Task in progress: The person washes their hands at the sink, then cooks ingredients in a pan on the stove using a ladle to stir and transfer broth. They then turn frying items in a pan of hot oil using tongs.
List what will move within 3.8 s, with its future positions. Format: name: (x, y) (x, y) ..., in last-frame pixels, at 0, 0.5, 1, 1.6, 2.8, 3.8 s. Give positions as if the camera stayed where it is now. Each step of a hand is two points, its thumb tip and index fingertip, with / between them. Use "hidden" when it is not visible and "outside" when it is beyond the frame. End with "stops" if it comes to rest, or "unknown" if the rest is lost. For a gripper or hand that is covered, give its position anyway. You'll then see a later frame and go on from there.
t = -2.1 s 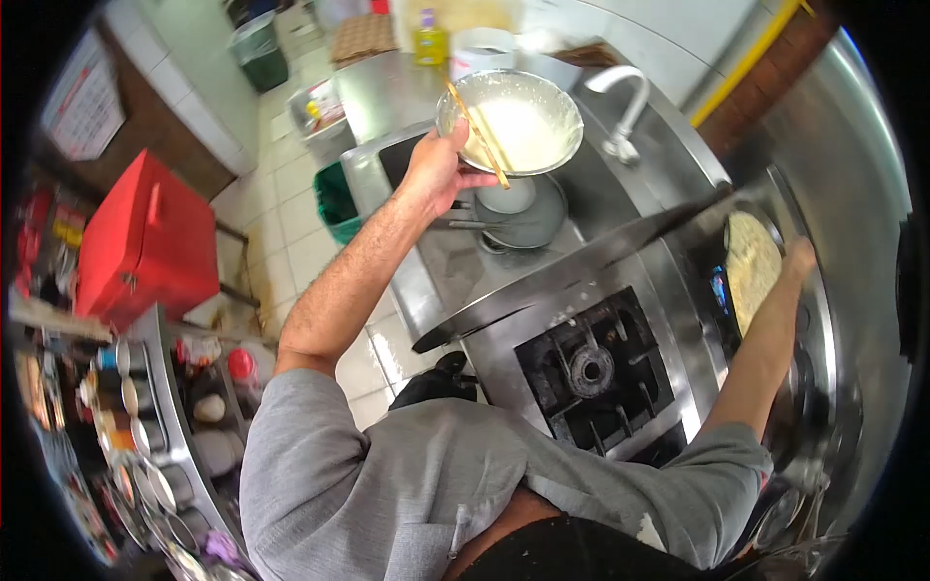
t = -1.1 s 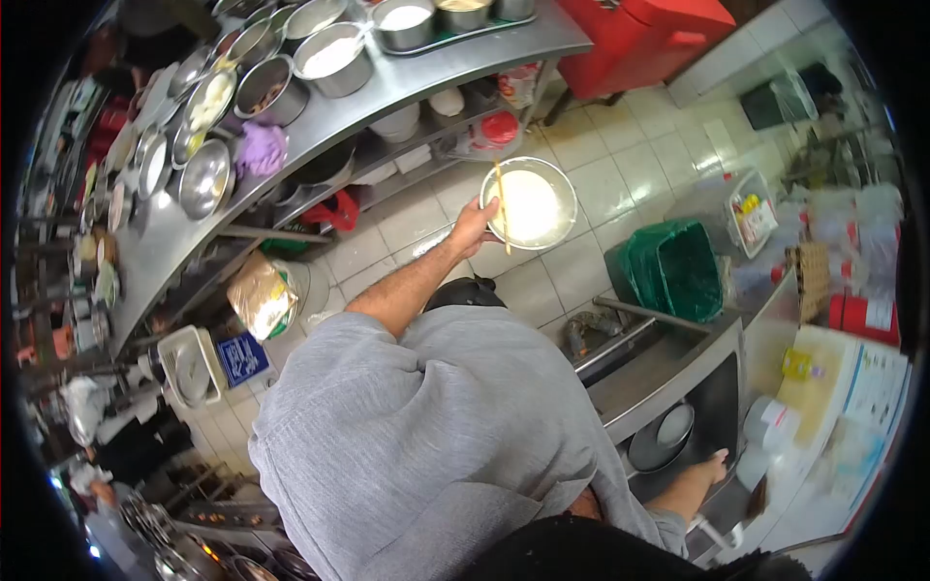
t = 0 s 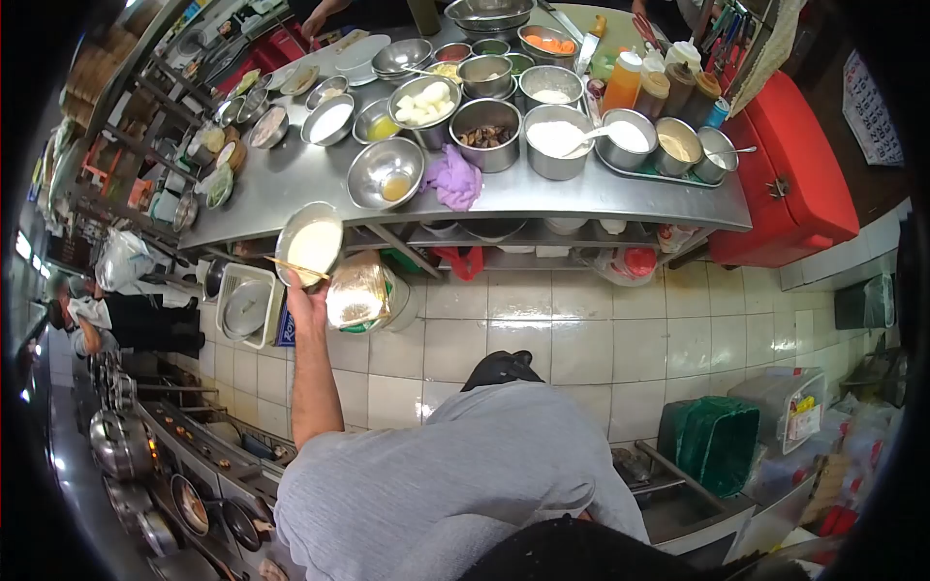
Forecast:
steel bowl of batter with chopsticks: (310, 244) (319, 172) hidden hidden hidden hidden
left hand: (290, 267)/(302, 259) (306, 186)/(316, 186) (523, 239)/(515, 232) (794, 479)/(792, 470) outside outside
right hand: (686, 521)/(683, 531) (641, 579)/outside outside outside outside outside

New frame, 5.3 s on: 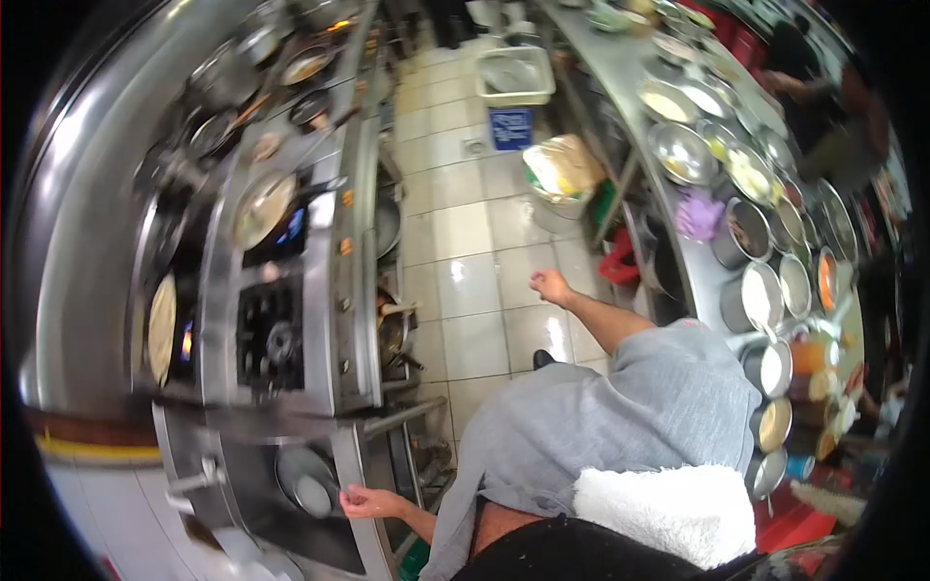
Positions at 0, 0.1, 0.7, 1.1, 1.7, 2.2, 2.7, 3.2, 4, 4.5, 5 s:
small steel bowl of white round pieces: hidden hidden (721, 90) (721, 90) (721, 90) (726, 68) outside (306, 100) (277, 145) stops
left hand: (349, 484)/(343, 490) (382, 429)/(373, 433) (432, 324)/(431, 326) (415, 219)/(415, 221) (442, 224)/(441, 228) (455, 214)/(454, 220) (417, 237)/(419, 241) (375, 282)/(376, 285) (288, 120)/(285, 125) (281, 119)/(280, 124) (268, 147)/(264, 150)
right hand: (533, 283)/(533, 278) (541, 255)/(542, 251) (515, 146)/(515, 136) (632, 27)/(626, 29) (695, 78)/(705, 77) (704, 56)/(710, 59) (573, 6)/(570, 7) (321, 98)/(323, 101) (286, 119)/(288, 119) (272, 117)/(271, 120) (275, 148)/(267, 153)

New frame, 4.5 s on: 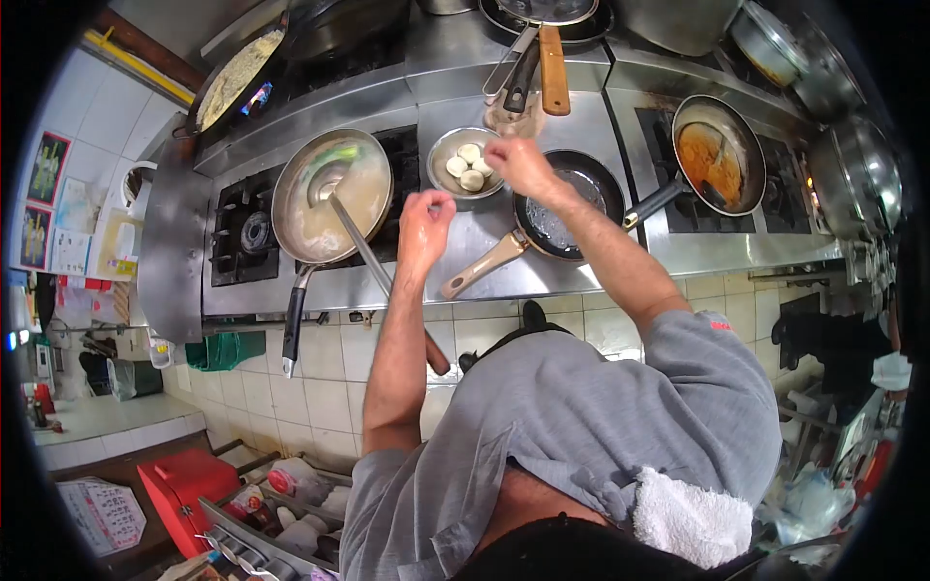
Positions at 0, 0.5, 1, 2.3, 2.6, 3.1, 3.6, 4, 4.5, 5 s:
white round food piece: hidden hidden (468, 143) (460, 223) (463, 197) (462, 159) hidden hidden hidden hidden
left hand: (451, 201)/(446, 198) (456, 149)/(453, 141) (454, 157)/(448, 145) (452, 232)/(446, 226) (408, 235)/(405, 232) (341, 431)/(313, 432) (361, 10)/(345, 15) outside outside outside
right hand: (491, 154)/(491, 151) (472, 155)/(467, 138) (467, 143)/(468, 129) (460, 234)/(450, 206) (466, 209)/(460, 177) (462, 135)/(463, 122) outside outside outside outside

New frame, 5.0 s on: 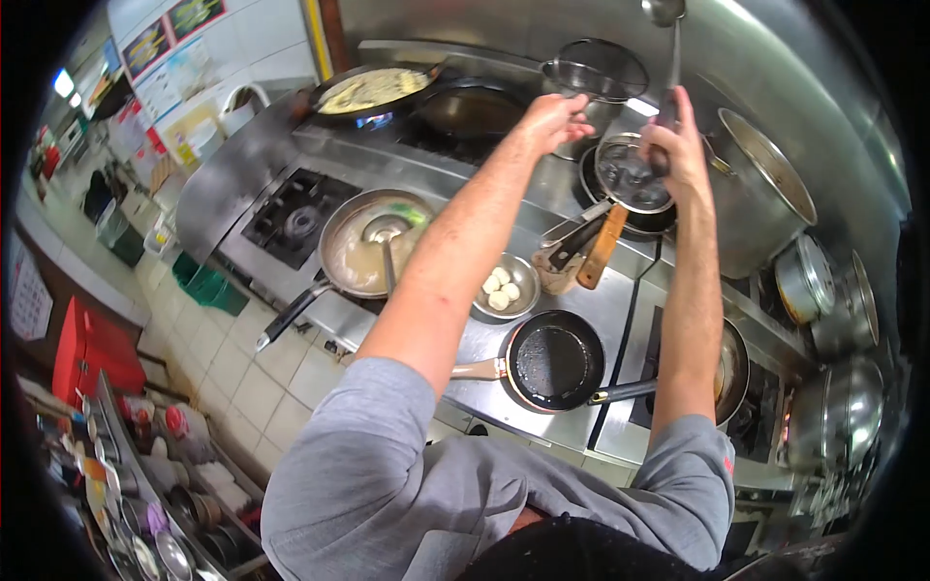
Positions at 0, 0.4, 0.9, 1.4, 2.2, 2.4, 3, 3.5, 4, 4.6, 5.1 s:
small steel bowl of white round pieces: (506, 288) (506, 288) (500, 285) (495, 259) (216, 259) (222, 250) (235, 229) (234, 240) stops
steel ladle with black handle: (673, 80) (588, 78) (432, 103) (426, 109) (229, 125) (233, 124) (241, 122) (250, 116) (252, 103) (249, 92) (234, 101)
left hand: (584, 94)/(581, 100) (498, 215)/(494, 221) (483, 288)/(487, 287) (472, 245)/(471, 255) (199, 264)/(205, 269) (208, 259)/(212, 262) (223, 245)/(225, 246) (211, 251)/(213, 255) (202, 258)/(208, 262) (198, 270)/(205, 276) (201, 273)/(208, 279)
right hand: (648, 128)/(673, 88) (601, 69)/(587, 42) (438, 134)/(456, 83) (430, 131)/(433, 93) (231, 136)/(232, 135) (235, 135)/(236, 134) (238, 142)/(247, 134) (254, 120)/(258, 122) (262, 84)/(264, 92) (256, 59)/(255, 65) (239, 81)/(242, 87)

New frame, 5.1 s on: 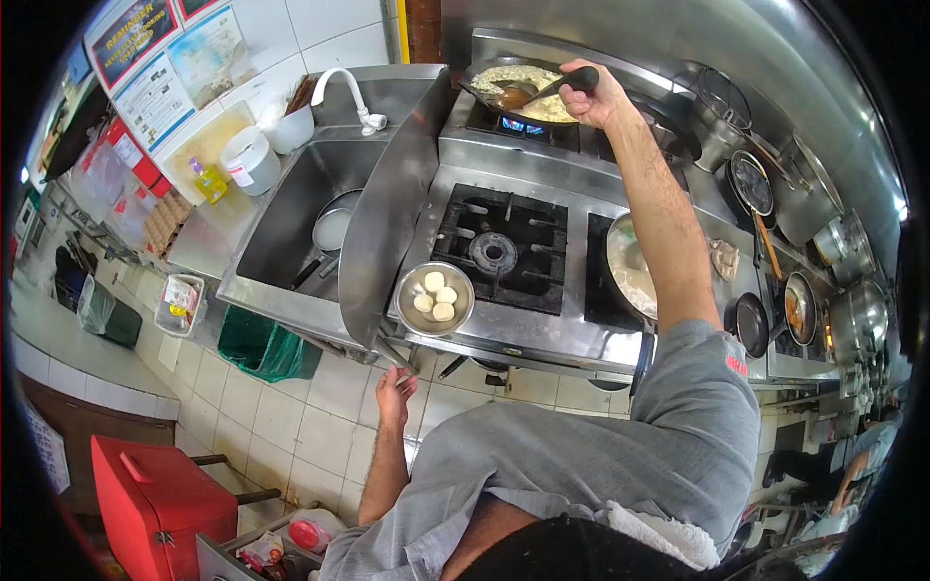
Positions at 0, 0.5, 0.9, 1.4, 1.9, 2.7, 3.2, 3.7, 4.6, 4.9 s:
steel ladle with black handle: (548, 90) (554, 97) (560, 97) (571, 96) (572, 111) (482, 406) (511, 436) (507, 447) (452, 436) (434, 442)
left hand: (390, 363)/(400, 367) (392, 362)/(402, 366) (389, 366)/(400, 369) (392, 368)/(403, 371) (398, 386)/(405, 391) (387, 447)/(386, 451) (404, 473)/(402, 475) (409, 469)/(408, 469) (378, 467)/(376, 473) (374, 458)/(372, 462)
right hand: (567, 62)/(573, 75) (577, 75)/(582, 90) (596, 69)/(596, 85) (614, 67)/(611, 84) (647, 87)/(633, 112) (582, 454)/(545, 441) (578, 488)/(557, 462) (553, 503)/(541, 464) (503, 523)/(516, 464) (494, 527)/(504, 471)

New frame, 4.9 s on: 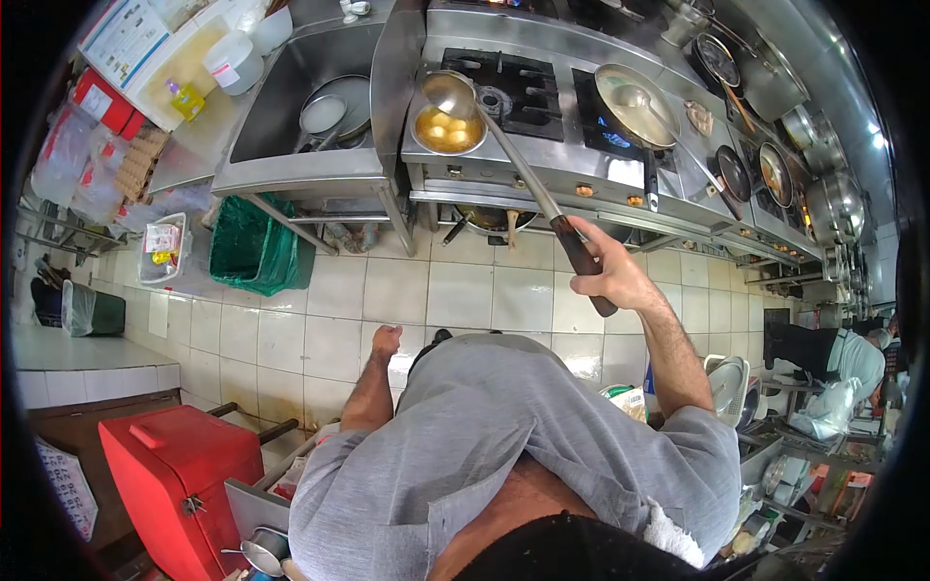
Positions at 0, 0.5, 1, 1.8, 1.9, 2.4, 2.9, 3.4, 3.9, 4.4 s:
steel ladle with black handle: (517, 163) (571, 124) (764, 133) (769, 108) (771, 116) (756, 131) (742, 131) stops
left hand: (399, 321)/(396, 329) (400, 326)/(396, 339) (438, 299)/(434, 306) (523, 275)/(515, 283) (525, 282)/(517, 289) (520, 264)/(513, 274) (529, 270)/(515, 277) (523, 274)/(514, 284) (496, 252)/(487, 258) (464, 285)/(457, 296)
right hand: (581, 281)/(574, 218) (646, 229)/(617, 193) (778, 181)/(768, 168) (765, 149)/(770, 132) (767, 164)/(770, 146) (748, 180)/(757, 167) (732, 182)/(740, 170) (757, 194)/(764, 192) (779, 224)/(785, 225) (762, 227)/(772, 231)

